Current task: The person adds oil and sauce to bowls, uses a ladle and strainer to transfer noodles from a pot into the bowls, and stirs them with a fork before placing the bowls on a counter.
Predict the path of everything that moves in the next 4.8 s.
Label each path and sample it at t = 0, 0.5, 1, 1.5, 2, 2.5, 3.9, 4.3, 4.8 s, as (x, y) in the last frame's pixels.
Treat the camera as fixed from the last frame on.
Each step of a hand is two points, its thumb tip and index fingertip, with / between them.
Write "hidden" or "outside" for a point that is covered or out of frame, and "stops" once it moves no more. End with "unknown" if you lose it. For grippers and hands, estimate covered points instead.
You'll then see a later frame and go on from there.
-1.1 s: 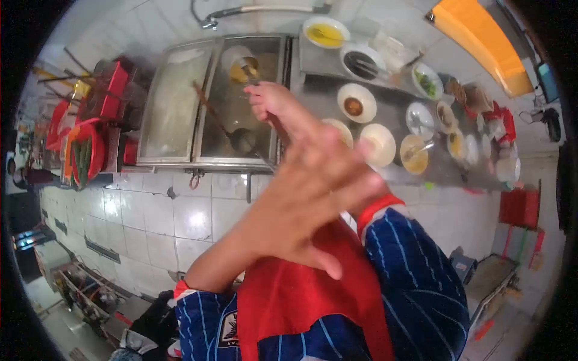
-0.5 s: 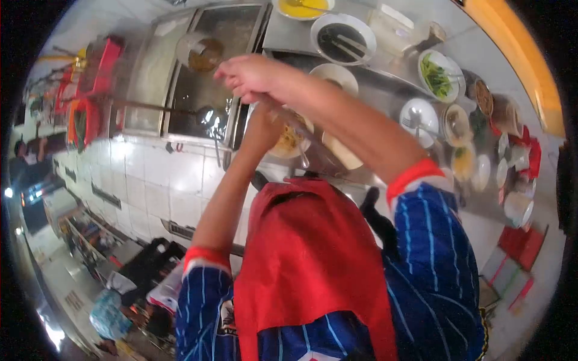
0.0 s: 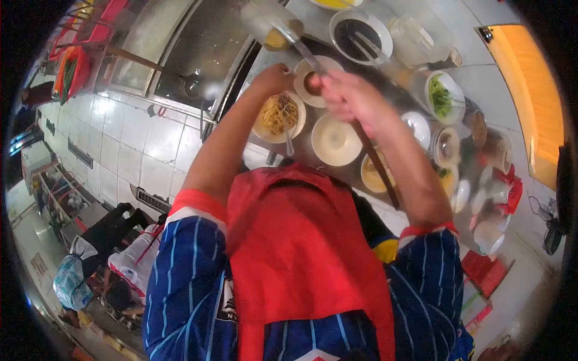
metal noodle strainer with long wooden handle: (287, 36) (303, 62) (309, 64) (312, 57) (241, 34) (190, 50) (172, 80) stops
white bowl for sauce and noodles: (316, 79) (316, 79) (316, 79) (316, 79) (316, 79) (316, 79) (331, 83) (334, 84) (335, 93)
metal fork: (379, 166) (379, 166) (379, 166) (379, 166) (379, 166) (379, 166) (345, 93) (350, 101) (346, 114)
left hand: (293, 78)/(286, 74) (213, 160)/(212, 157) (194, 218)/(193, 215) (193, 181)/(195, 182) (209, 156)/(187, 129) (130, 24)/(140, 25) (320, 67)/(321, 73) (327, 69)/(329, 71) (319, 69)/(332, 81)
right hand: (324, 78)/(315, 85) (342, 110)/(344, 122) (348, 108)/(350, 116) (352, 109)/(354, 117) (249, 71)/(250, 78) (226, 106)/(227, 108) (350, 96)/(352, 100) (362, 109)/(366, 115) (359, 120)/(363, 125)

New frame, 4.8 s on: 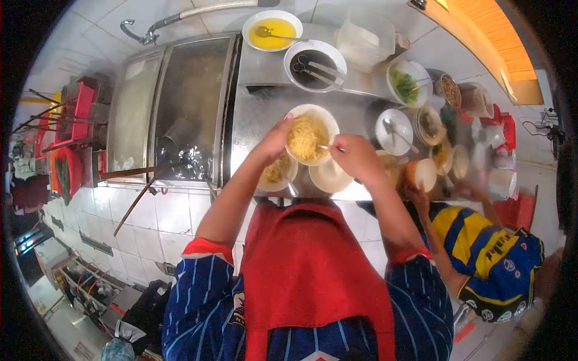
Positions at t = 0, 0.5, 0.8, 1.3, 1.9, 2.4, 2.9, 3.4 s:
white bowl for sauce and noodles: (311, 134) (382, 158) (414, 165) (427, 178) (429, 178) (435, 183) (431, 186) (414, 186)
metal fork: (327, 147) (390, 169) (423, 181) (430, 192) (439, 194) (437, 198) (428, 196) (442, 214)
left hand: (289, 115)/(305, 119) (344, 136)/(356, 140) (380, 142)/(392, 144) (398, 151)/(407, 152) (401, 151)/(408, 152) (409, 155)/(411, 156) (409, 157)/(409, 156) (393, 157)/(399, 161)
right hand: (339, 147)/(344, 150) (403, 172)/(405, 174) (432, 185)/(434, 190) (439, 198)/(440, 201) (444, 201)/(442, 204) (445, 204)/(444, 206) (433, 199)/(434, 205) (450, 223)/(450, 229)

